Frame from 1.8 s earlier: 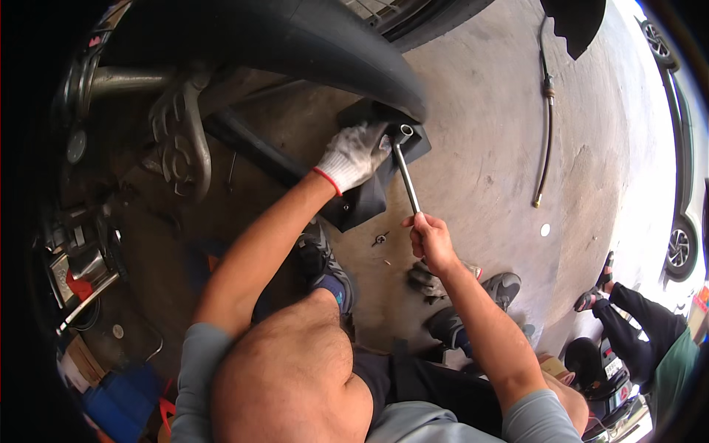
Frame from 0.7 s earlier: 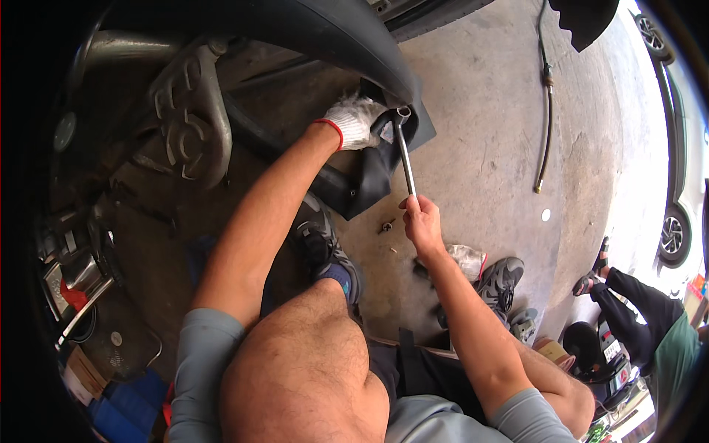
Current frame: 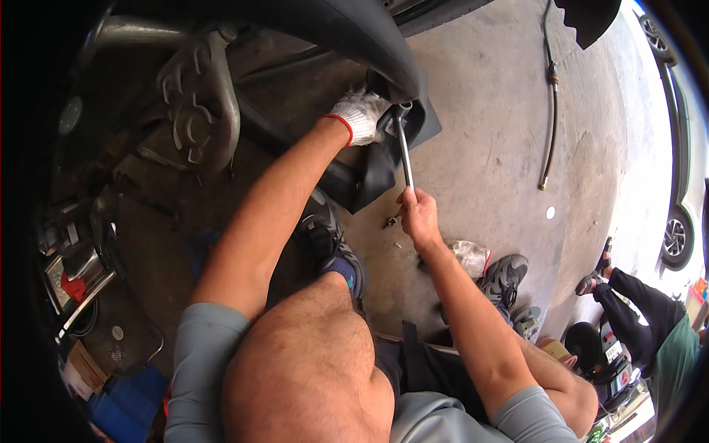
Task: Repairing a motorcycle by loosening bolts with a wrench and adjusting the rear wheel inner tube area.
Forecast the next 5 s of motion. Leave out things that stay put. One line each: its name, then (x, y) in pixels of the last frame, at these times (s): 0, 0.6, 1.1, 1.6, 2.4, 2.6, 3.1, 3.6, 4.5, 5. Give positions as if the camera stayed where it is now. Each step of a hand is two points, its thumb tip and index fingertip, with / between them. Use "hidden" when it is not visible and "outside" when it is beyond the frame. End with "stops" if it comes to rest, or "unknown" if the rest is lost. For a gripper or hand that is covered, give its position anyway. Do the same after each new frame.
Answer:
L-shaped socket wrench: (404, 150) (397, 147) (393, 157) (406, 160) (398, 166) (402, 164) (404, 154) (403, 155) (412, 150) (415, 149)
right hand: (407, 192)/(400, 208) (405, 184)/(398, 200) (401, 196)/(395, 212) (409, 197)/(405, 212) (405, 207)/(402, 223) (407, 203)/(402, 219) (410, 191)/(406, 209) (407, 188)/(403, 205) (417, 187)/(412, 204) (422, 189)/(419, 212)

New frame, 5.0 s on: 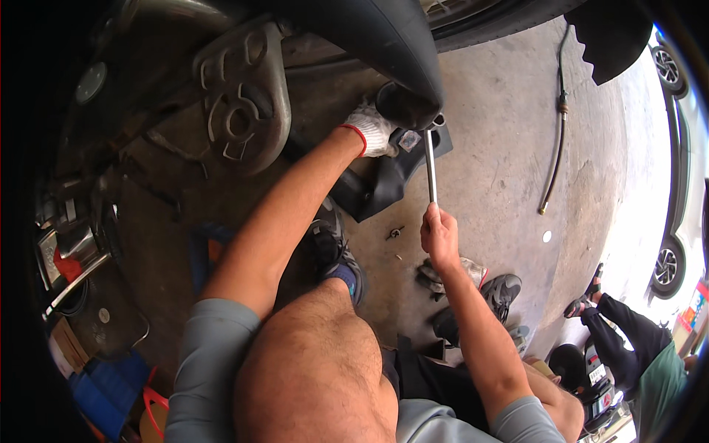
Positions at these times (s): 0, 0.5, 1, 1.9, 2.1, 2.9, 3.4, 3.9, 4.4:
L-shaped socket wrench: (431, 164) (449, 149) (426, 173) (462, 157) (447, 143) (454, 161) (427, 166) (455, 155) (430, 170)
black rubber inner tube: (390, 42) (395, 42) (395, 39) (392, 37) (390, 37) (386, 39) (374, 37) stops
right hand: (433, 203)/(427, 226) (440, 197)/(431, 222) (431, 207)/(429, 227) (448, 198)/(438, 221) (441, 195)/(435, 221) (442, 203)/(433, 222) (434, 201)/(433, 224) (445, 198)/(437, 223) (433, 206)/(433, 224)

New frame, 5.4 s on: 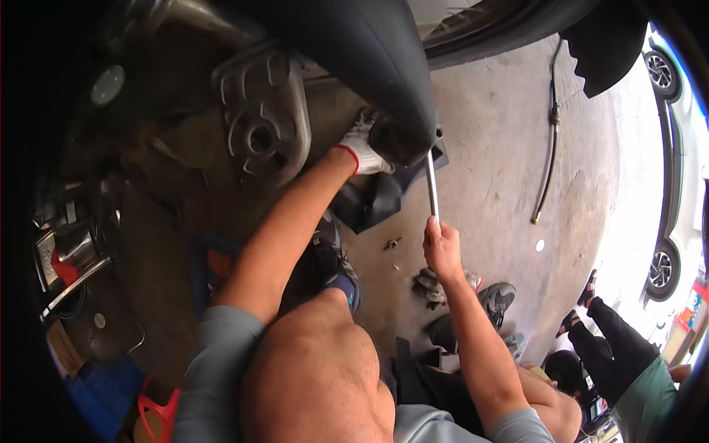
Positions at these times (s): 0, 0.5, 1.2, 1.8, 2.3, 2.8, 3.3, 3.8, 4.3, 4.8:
L-shaped socket wrench: (432, 181) (438, 185) (432, 170) (442, 169) (447, 175) (420, 191) (438, 177) (421, 189) (441, 169) (430, 185)
black rubber inner tube: (382, 64) (492, 56) (392, 67) (401, 68) (407, 68) (402, 69) (398, 65) (399, 63) (400, 63) (407, 65)
left hand: (394, 169)/(399, 125) (396, 166)/(412, 125) (401, 170)/(391, 124) (407, 155)/(393, 110) (394, 165)/(397, 134) (401, 167)/(406, 129) (393, 166)/(399, 131) (399, 165)/(406, 130) (393, 165)/(398, 129) (389, 166)/(396, 129)
right hand: (432, 218)/(430, 239) (432, 218)/(426, 238) (430, 184)/(429, 207) (438, 206)/(431, 229) (430, 217)/(423, 239) (428, 223)/(427, 242) (427, 220)/(423, 239) (426, 221)/(428, 241) (431, 219)/(427, 240) (426, 221)/(422, 242)

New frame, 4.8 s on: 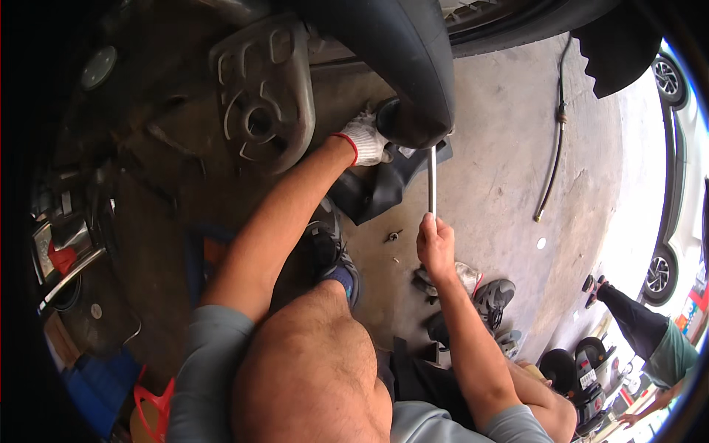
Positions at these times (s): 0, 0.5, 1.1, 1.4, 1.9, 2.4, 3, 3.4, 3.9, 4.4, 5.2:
L-shaped socket wrench: (432, 177) (436, 182) (440, 167) (421, 183) (454, 177) (412, 185) (440, 182) (434, 178) (442, 169) (445, 156) (452, 147)
black rubber inner tube: (412, 55) (456, 59) (429, 59) (414, 61) (422, 60) (391, 61) (484, 68) (386, 63) (374, 63) (398, 71) (400, 70)
left hand: (392, 157)/(399, 119) (396, 157)/(406, 118) (392, 158)/(399, 113) (399, 156)/(409, 113) (398, 160)/(401, 113) (400, 161)/(404, 116) (399, 155)/(415, 119) (395, 156)/(400, 119) (394, 153)/(388, 112) (394, 153)/(386, 109) (398, 149)/(393, 106)
right hand: (427, 214)/(423, 235) (429, 218)/(424, 239) (424, 210)/(420, 232) (423, 214)/(421, 235) (433, 215)/(426, 237) (423, 214)/(420, 233) (427, 212)/(420, 231) (434, 215)/(425, 238) (441, 207)/(426, 228) (436, 201)/(421, 226) (439, 195)/(426, 221)

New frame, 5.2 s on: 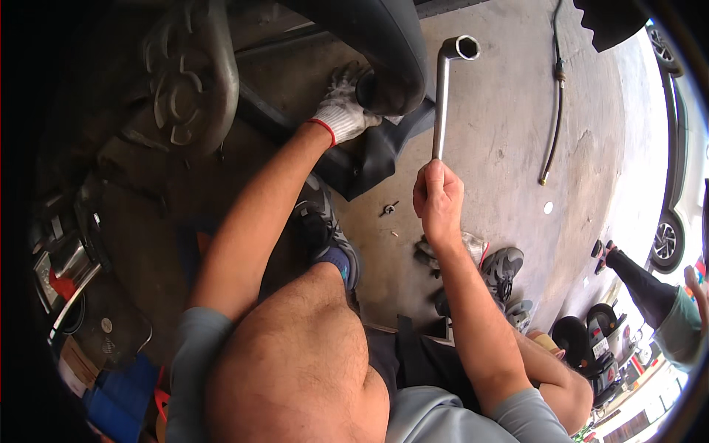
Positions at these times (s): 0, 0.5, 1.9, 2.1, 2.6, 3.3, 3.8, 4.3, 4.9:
L-shaped socket wrench: (441, 107) (425, 135) (445, 119) (415, 132) (442, 109) (447, 112) (435, 134) (402, 150) (403, 146)
black rubber inner tube: (377, 33) (377, 24) (358, 26) (350, 26) (364, 29) (385, 28) (389, 27) (367, 27) (344, 19)
left hand: (383, 116)/(373, 71) (389, 116)/(381, 71) (386, 121)/(375, 75) (382, 117)/(374, 72) (382, 122)/(372, 77) (380, 115)/(378, 70) (389, 115)/(383, 69) (381, 116)/(380, 79) (371, 84)/(371, 73)
right hand: (432, 160)/(420, 190) (429, 164)/(422, 188) (435, 165)/(427, 191) (424, 165)/(422, 191) (432, 162)/(425, 191) (437, 170)/(429, 197) (432, 173)/(426, 195) (416, 179)/(421, 202) (414, 180)/(415, 207)

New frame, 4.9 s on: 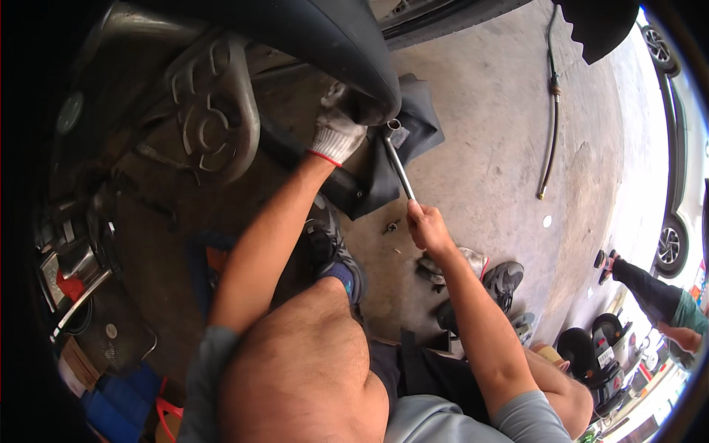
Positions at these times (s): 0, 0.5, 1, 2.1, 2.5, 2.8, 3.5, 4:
L-shaped socket wrench: (400, 168) (422, 157) (403, 160) (412, 162) (412, 150) (417, 130) (407, 137) (424, 137)
black rubber inner tube: (341, 47) (369, 41) (359, 41) (359, 42) (353, 39) (336, 41) (339, 36) (340, 42)
left hand: (368, 109)/(367, 98) (364, 107)/(365, 101) (365, 108)/(366, 101) (364, 106)/(363, 97) (359, 106)/(359, 95) (349, 106)/(348, 97) stops
right hand: (411, 201)/(412, 226) (417, 197)/(416, 218) (413, 191)/(418, 212) (419, 195)/(419, 214) (415, 189)/(414, 208) (413, 184)/(410, 211) (414, 189)/(413, 216) (419, 188)/(416, 215)

